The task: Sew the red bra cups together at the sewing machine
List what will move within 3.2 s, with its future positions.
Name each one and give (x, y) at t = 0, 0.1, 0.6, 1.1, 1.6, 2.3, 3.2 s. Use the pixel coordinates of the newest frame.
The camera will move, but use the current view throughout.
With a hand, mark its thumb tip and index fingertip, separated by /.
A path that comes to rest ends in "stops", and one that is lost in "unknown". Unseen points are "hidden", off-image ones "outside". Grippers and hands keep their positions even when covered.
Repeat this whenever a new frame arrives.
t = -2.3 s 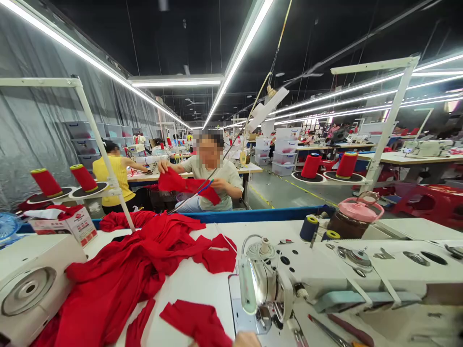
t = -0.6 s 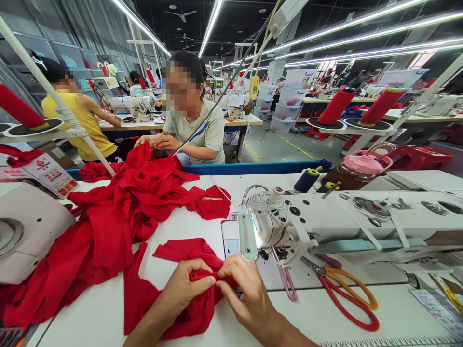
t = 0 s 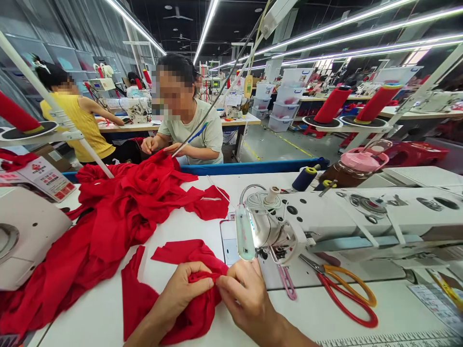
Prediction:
left hand: (218, 279)/(211, 285) (218, 277)/(212, 284) (216, 278)/(211, 284) (216, 282)/(211, 287) (215, 279)/(211, 288) (211, 286)/(212, 291) (214, 285)/(211, 289)

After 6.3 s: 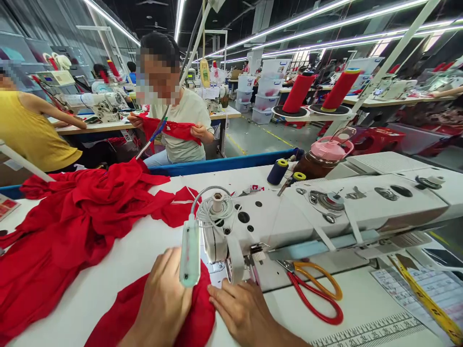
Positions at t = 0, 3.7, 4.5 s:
red fabric bra with two cups: (170, 308) (159, 293) (165, 289)
left hand: (190, 269)/(197, 265) (193, 271)/(210, 263) unknown
right hand: (215, 294)/(209, 293) (247, 265)/(236, 270) (239, 272)/(235, 287)

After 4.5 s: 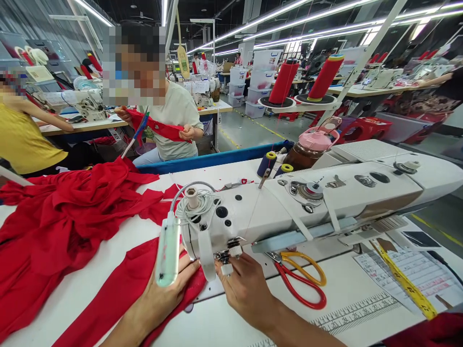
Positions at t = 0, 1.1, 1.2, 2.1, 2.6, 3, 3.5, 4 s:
red fabric bra with two cups: (150, 287) (149, 294) (155, 291) (139, 293) (142, 297) (145, 292) (158, 293) (155, 282)
right hand: (226, 265)/(222, 280) (223, 280)/(219, 292) (224, 279)/(218, 287) (214, 282)/(214, 289) (207, 294)/(198, 286) (216, 279)/(207, 273) (219, 274)/(210, 275) (225, 291)/(207, 288)

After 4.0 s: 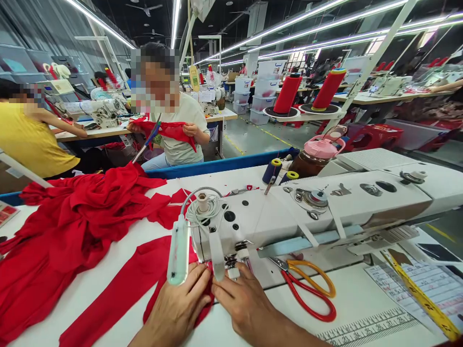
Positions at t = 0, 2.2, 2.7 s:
red fabric bra with two cups: (163, 284) (157, 282) (150, 286)
right hand: (231, 298)/(212, 293) (232, 295)/(223, 296) (237, 268)/(229, 265)

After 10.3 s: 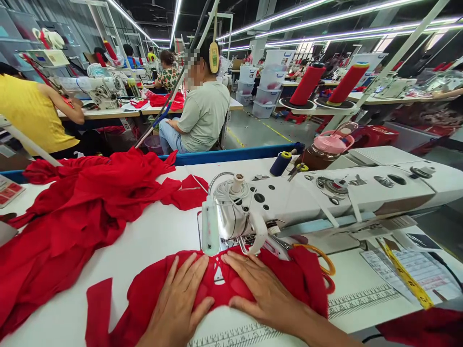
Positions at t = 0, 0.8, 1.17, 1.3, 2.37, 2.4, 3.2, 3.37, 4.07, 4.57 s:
left hand: (208, 294)/(209, 261) (217, 308)/(226, 295) (214, 316)/(226, 299) (215, 313)/(226, 299) (218, 285)/(222, 272) (218, 286)/(222, 272) (214, 288)/(223, 275) (213, 289)/(223, 275) (214, 292)/(213, 261) (212, 298)/(210, 264)
right hand: (231, 303)/(222, 258) (230, 273)/(225, 273) (225, 283)/(217, 268) (225, 279)/(216, 265) (232, 271)/(221, 267) (233, 268)/(223, 263) (240, 282)/(238, 288) (261, 263)/(247, 264) (222, 301)/(219, 261) (225, 306)/(220, 258)

